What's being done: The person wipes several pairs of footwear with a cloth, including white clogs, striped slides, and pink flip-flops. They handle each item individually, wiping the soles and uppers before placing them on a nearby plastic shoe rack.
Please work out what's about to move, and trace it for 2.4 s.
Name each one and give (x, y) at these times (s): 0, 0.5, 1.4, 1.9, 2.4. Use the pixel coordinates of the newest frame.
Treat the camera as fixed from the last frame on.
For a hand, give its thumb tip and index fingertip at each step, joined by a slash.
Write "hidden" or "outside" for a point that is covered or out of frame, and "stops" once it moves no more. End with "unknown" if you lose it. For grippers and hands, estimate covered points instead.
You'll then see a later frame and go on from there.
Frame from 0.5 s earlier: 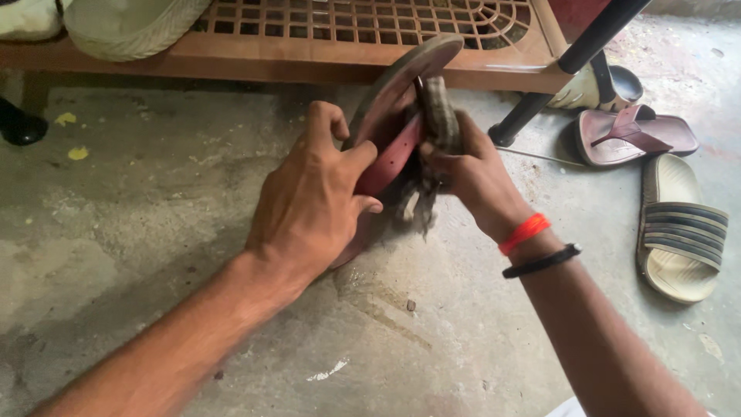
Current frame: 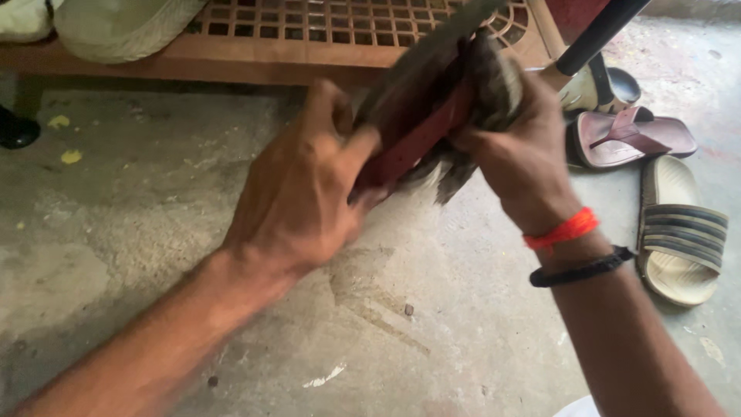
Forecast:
maroon flip-flop: (411, 116) (393, 113) (406, 131) (373, 123) (376, 119)
checkered wiping cloth: (486, 104) (443, 128) (427, 175) (439, 118) (453, 112)
left hand: (376, 183)/(370, 132) (394, 180)/(391, 72) (380, 171)/(411, 115) (354, 150)/(382, 79) (361, 149)/(377, 92)
right hand: (442, 138)/(448, 84) (418, 154)/(427, 104) (441, 148)/(428, 133) (441, 121)/(430, 107) (455, 116)/(439, 99)

